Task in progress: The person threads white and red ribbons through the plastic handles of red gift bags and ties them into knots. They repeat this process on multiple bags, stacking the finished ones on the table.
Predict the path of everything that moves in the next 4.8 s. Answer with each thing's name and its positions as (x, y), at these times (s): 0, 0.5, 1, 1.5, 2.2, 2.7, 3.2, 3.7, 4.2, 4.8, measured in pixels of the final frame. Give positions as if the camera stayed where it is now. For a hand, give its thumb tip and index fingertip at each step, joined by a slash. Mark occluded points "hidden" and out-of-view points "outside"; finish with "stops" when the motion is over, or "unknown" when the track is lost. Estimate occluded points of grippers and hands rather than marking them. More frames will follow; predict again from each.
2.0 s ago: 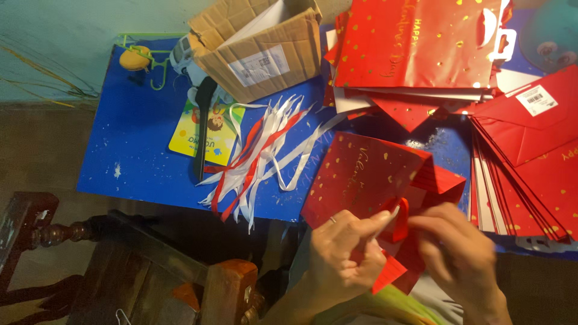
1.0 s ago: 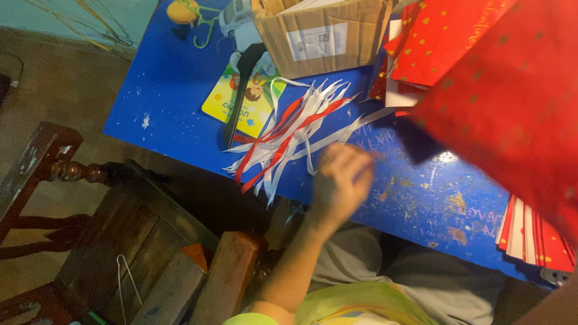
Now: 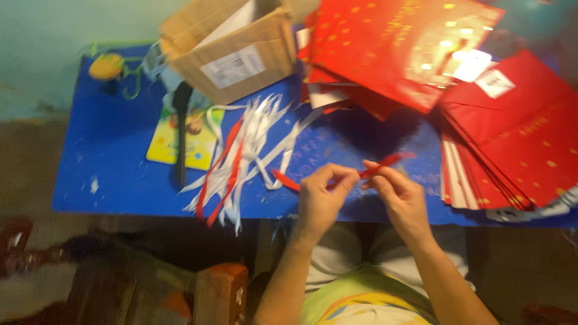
red gift bag with gold hearts: (517, 126) (517, 126) (542, 131) (532, 134) (367, 179) (362, 182) (350, 177) stops
red ribbon: (354, 175) (399, 190) (475, 212) (474, 218) (429, 242) (414, 219) (401, 199) (390, 200) (393, 204) (386, 198)
left hand: (352, 174)/(350, 172) (373, 194)/(371, 191) (372, 192)/(369, 190) (371, 194)/(369, 192) (363, 198)/(360, 195) (432, 215)/(419, 165) (386, 198)/(383, 197) (382, 197)/(383, 199) (383, 205)/(385, 200) (361, 192)/(362, 190)
right hand: (382, 178)/(372, 167) (478, 160)/(464, 156) (457, 141)/(490, 119) (451, 138)/(476, 123) (356, 239)/(351, 225) (484, 195)/(467, 186) (409, 200)/(408, 187) (390, 208)/(394, 203) (394, 208)/(397, 203) (394, 201)/(396, 203)

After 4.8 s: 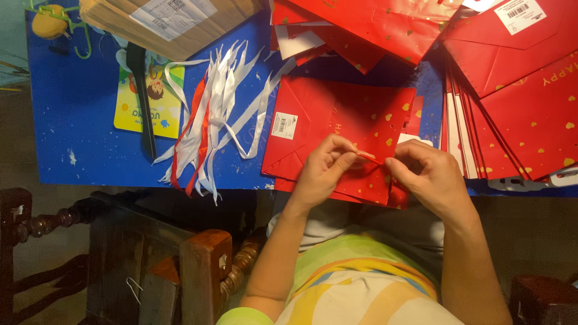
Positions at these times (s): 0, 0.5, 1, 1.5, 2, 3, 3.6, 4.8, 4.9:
red ribbon: (376, 162) (366, 155) (366, 151) (367, 150) (403, 152) (374, 154) (369, 158) (341, 158) (340, 161)
left hand: (352, 153)/(354, 150) (347, 147)/(357, 141) (366, 154)/(368, 142) (375, 162)/(386, 149) (383, 168)/(385, 155) (373, 166)/(362, 165) (364, 165)/(344, 166) (273, 156)/(281, 136) (272, 163)/(278, 145)
right hand: (388, 161)/(390, 163) (392, 161)/(393, 166) (392, 179)/(388, 165) (399, 162)/(396, 162) (394, 164)/(396, 157) (393, 162)/(391, 156) (402, 140)/(404, 152) (402, 148)/(398, 154) (398, 150)/(396, 151)

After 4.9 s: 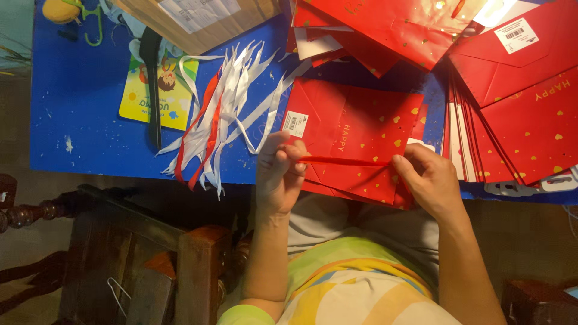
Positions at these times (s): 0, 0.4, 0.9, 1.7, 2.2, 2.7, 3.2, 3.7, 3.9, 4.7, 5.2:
red gift bag with gold hearts: (348, 140) (348, 140) (348, 140) (347, 140) (347, 141) (347, 140) (345, 139) (344, 139) (342, 139) (341, 149) (342, 151)
red ribbon: (345, 162) (332, 180) (312, 188) (321, 178) (316, 184) (312, 177) (354, 184) (362, 181) (360, 183) (371, 155) (372, 144)
left hand: (279, 160)/(286, 144) (259, 204)/(251, 189) (211, 218)/(203, 212) (204, 192)/(192, 197) (201, 167)/(201, 176) (200, 163)/(209, 159) (373, 131)/(367, 128) (393, 134)/(381, 131) (395, 134)/(381, 131) (372, 147)/(371, 155) (359, 122)/(354, 150)
right hand: (397, 158)/(394, 159) (397, 156)/(393, 155) (398, 156)/(394, 154) (388, 166)/(381, 160) (392, 178)/(391, 174) (397, 182)/(382, 172) (399, 158)/(429, 115) (395, 161)/(403, 128) (399, 155)/(398, 130) (436, 136)/(435, 137) (470, 143)/(462, 143)

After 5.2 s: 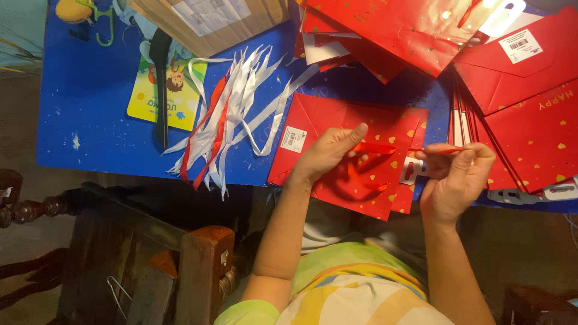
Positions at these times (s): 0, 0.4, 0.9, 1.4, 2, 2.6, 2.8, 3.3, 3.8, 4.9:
red gift bag with gold hearts: (345, 155) (344, 157) (345, 156) (345, 156) (343, 156) (339, 150) (344, 152) (353, 169) (437, 126) (312, 172)
red ribbon: (375, 149) (414, 148) (438, 144) (468, 147) (461, 168) (376, 168) (379, 160) (373, 207) hidden hidden
white ribbon: (266, 150) (266, 150) (266, 150) (266, 150) (266, 150) (266, 150) (266, 150) (266, 150) (268, 142) (388, 173)
left hand: (362, 127)/(358, 155) (356, 120)/(352, 157) (360, 122)/(362, 157) (377, 134)/(369, 156) (393, 170)/(377, 148) (363, 170)/(356, 174) (368, 168)/(360, 173) (385, 210)/(378, 202) (269, 132)/(260, 124) (380, 182)/(374, 157)
right hand: (473, 150)/(465, 150) (523, 166)/(514, 161) (548, 174)/(541, 162) outside/(571, 161) outside/(557, 193) (364, 194)/(369, 187) (383, 189)/(381, 177) (411, 181)/(422, 166) (496, 170)/(485, 177) (406, 179)/(390, 174)

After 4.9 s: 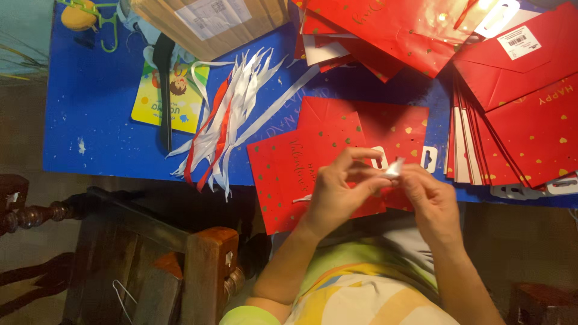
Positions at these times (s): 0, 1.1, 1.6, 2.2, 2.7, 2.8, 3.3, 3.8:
red gift bag with gold hearts: (314, 172) (315, 173) (317, 163) (318, 160) (319, 160) (318, 160) (316, 164) (318, 157)
white ribbon: (390, 172) hidden (424, 206) (365, 182) (361, 185) (360, 186) (353, 188) (341, 169)
left hand: (382, 181)/(376, 156) (370, 190)/(355, 165) (373, 190)/(372, 159) (351, 187)/(349, 156) (357, 190)/(353, 160) (356, 189)/(355, 166) (349, 186)/(350, 185) (318, 167)/(321, 163)

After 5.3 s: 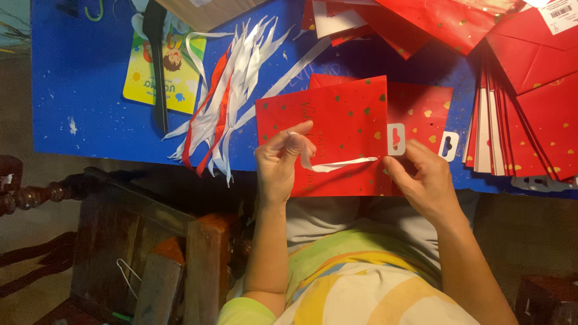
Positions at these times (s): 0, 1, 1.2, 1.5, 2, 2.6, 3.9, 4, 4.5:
red gift bag with gold hearts: (323, 138) (334, 137) (334, 136) (332, 136) (335, 139) (331, 137) (331, 137) (331, 138) (332, 145)
white ribbon: (330, 166) (305, 151) (309, 150) (330, 168) (356, 173) stops
left hand: (296, 139)/(308, 131) (231, 145)/(237, 138) (215, 144)/(220, 135) (287, 122)/(298, 113) (368, 129)/(372, 123) (364, 118)/(359, 121) (367, 120)/(363, 120) (368, 120)/(363, 121) (378, 127)/(372, 127)
right hand: (386, 161)/(389, 159) (399, 155)/(406, 152) (399, 155)/(404, 149) (401, 160)/(404, 143) (395, 155)/(405, 120) (393, 160)/(399, 124) (394, 166)/(391, 129) (393, 168)/(390, 131) (405, 130)/(399, 113)

